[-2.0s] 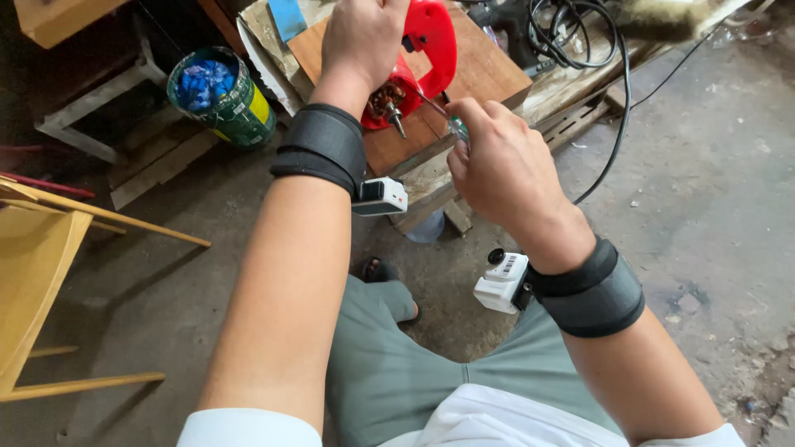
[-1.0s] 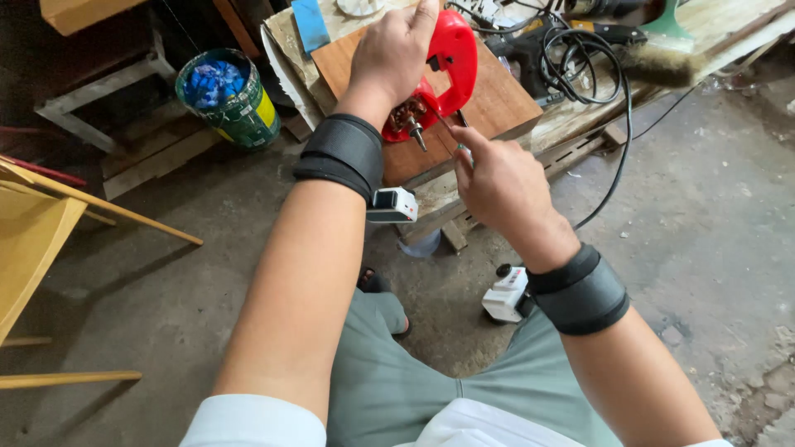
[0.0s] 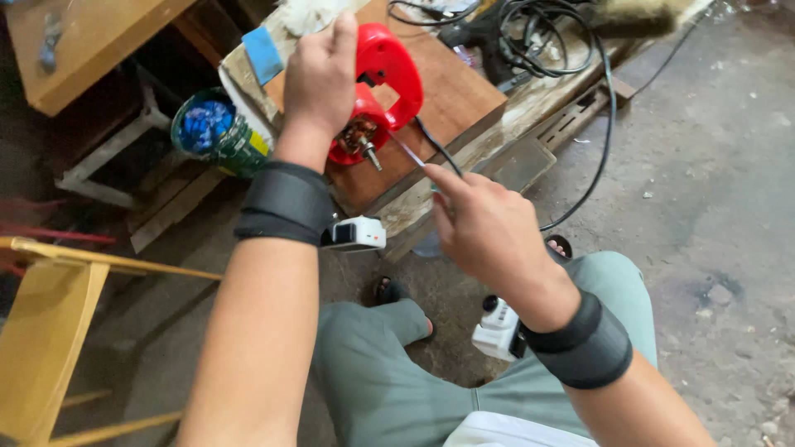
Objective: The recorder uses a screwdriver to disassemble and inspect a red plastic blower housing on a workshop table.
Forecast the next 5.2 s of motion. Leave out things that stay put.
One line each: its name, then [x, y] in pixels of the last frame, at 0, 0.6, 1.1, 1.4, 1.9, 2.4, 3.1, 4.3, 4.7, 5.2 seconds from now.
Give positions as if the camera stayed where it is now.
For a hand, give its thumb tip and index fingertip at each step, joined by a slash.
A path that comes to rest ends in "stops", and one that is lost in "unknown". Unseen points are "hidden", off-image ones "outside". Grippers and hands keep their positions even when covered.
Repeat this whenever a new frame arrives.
green-handled screwdriver: [426, 170] [410, 145] [405, 142] [421, 152] [403, 137] [406, 137] [402, 142] [404, 154] [414, 154] [413, 161]
right hand: [435, 199]/[429, 171] [415, 182]/[407, 149] [412, 172]/[405, 144] [419, 161]/[409, 142] [411, 167]/[403, 133] [412, 169]/[410, 138] [406, 176]/[405, 139] [405, 166]/[408, 154] [414, 173]/[415, 139] [413, 167]/[406, 147]

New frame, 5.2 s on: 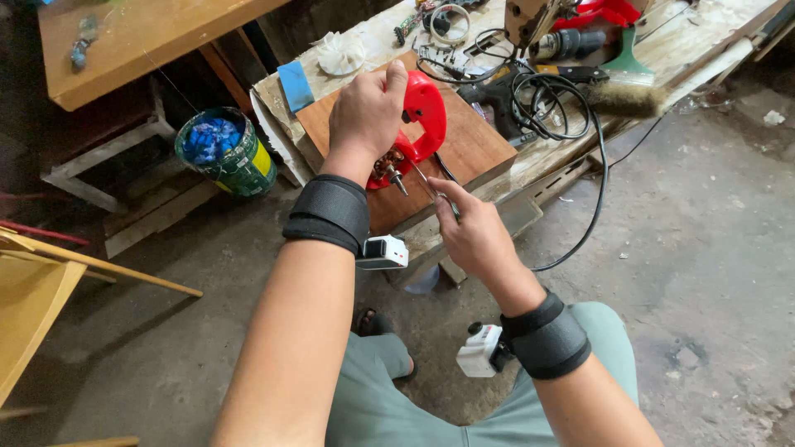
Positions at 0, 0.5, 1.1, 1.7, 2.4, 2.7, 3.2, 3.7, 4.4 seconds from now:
red blower motor housing with handle: [409, 129] [410, 133] [408, 131] [406, 131] [401, 131] [408, 138] [413, 98] [412, 81] [420, 110]
green-handled screwdriver: [436, 194] [428, 184] [429, 181] [435, 198] [437, 208] [437, 222] [456, 258] [469, 215] outside
left hand: [399, 59]/[402, 100] [400, 64]/[403, 97] [395, 66]/[398, 100] [392, 66]/[398, 101] [385, 72]/[392, 100] [393, 82]/[396, 104] [422, 83]/[393, 116] [425, 63]/[400, 94] [419, 100]/[390, 103]
right hand: [436, 199]/[431, 182] [432, 201]/[430, 182] [436, 206]/[432, 183] [429, 210]/[428, 185] [436, 222]/[430, 194] [437, 227]/[432, 200] [470, 252]/[457, 224] [480, 178]/[463, 166] outside

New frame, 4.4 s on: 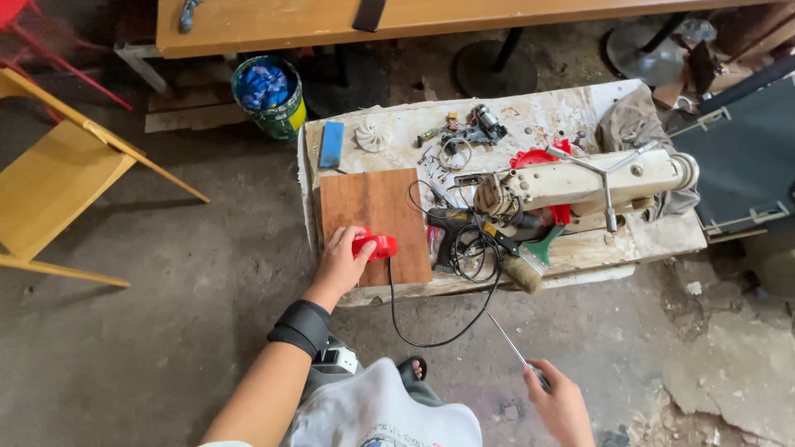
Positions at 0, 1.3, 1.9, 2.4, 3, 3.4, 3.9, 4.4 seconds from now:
red blower motor housing with handle: [371, 247] [287, 135] [314, 151] [347, 172] [334, 163] [339, 180] [342, 176] [354, 168]
green-handled screwdriver: [524, 361] [440, 244] [432, 236] stops
left hand: [372, 245]/[363, 232] [292, 172]/[297, 155] [322, 188]/[325, 172] [342, 209]/[351, 185] [328, 195]/[336, 180] [322, 209]/[334, 196] [326, 206]/[339, 192] [338, 200]/[347, 189]
right hand: [526, 370]/[529, 365] [429, 240]/[435, 233] [427, 233]/[432, 223] [450, 270]/[455, 264] [384, 231]/[393, 223] [368, 217]/[377, 205] [368, 224]/[381, 213] [389, 234]/[398, 223]

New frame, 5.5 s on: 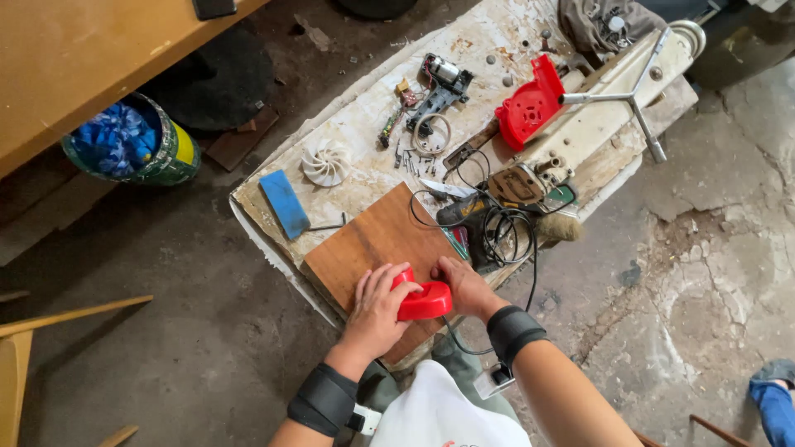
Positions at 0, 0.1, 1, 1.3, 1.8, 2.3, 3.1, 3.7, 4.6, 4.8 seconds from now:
red blower motor housing with handle: [417, 297] [417, 294] [420, 277] [419, 288] stops
dark cylindrical drill motor with chuck: hidden hidden hidden [576, 182] [576, 182] [578, 199] [664, 176] [754, 152] hidden hidden
left hand: [408, 317]/[416, 288] [409, 315]/[416, 289] [441, 289]/[419, 268] [446, 310]/[409, 291] [411, 382]/[370, 369] [424, 393]/[386, 380] [453, 446]/outside unknown
right hand: [434, 293]/[436, 275] [435, 291]/[436, 275] [509, 278]/[502, 263] [592, 257]/[587, 250] [626, 266]/[619, 260] [562, 215]/[563, 188] [562, 201]/[554, 174] [741, 173]/[744, 139] [626, 93]/[629, 77] [632, 91]/[648, 73]

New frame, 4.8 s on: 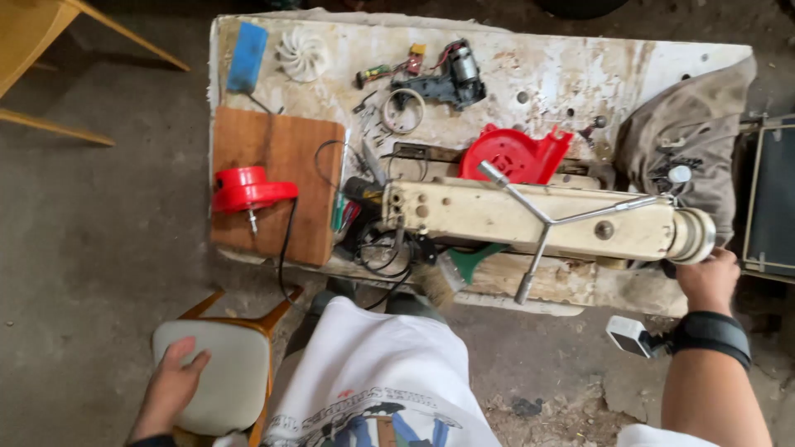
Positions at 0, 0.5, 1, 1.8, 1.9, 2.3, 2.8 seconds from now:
black hot glue gun: [368, 199] [368, 199] [368, 199] [368, 199] [368, 199] [369, 205] [339, 213]
left hand: [205, 352]/[190, 341] [210, 262]/[205, 241] [180, 252]/[184, 239] [128, 296]/[132, 286] [127, 295]/[131, 285] [141, 269]/[145, 257] [174, 220]/[179, 195]
right hand: [671, 250]/[710, 251] [559, 326]/[604, 326] [419, 307]/[428, 294] [397, 235]/[411, 215] [397, 234]/[410, 217] [388, 238]/[397, 225] [355, 245]/[366, 238]

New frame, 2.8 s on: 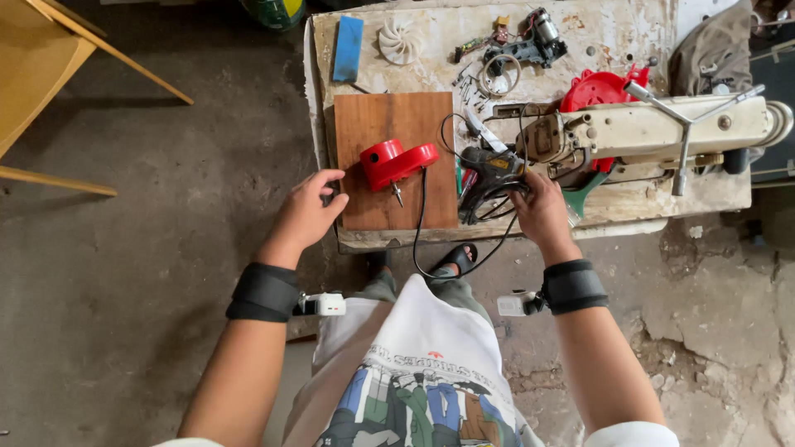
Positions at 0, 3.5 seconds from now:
red blower fan cover: [601, 92] [607, 155]
black hot glue gun: [492, 168] [482, 181]
left hand: [345, 198]/[339, 174] [280, 337]/[272, 332]
right hand: [513, 193]/[522, 184] [608, 189]/[605, 195]

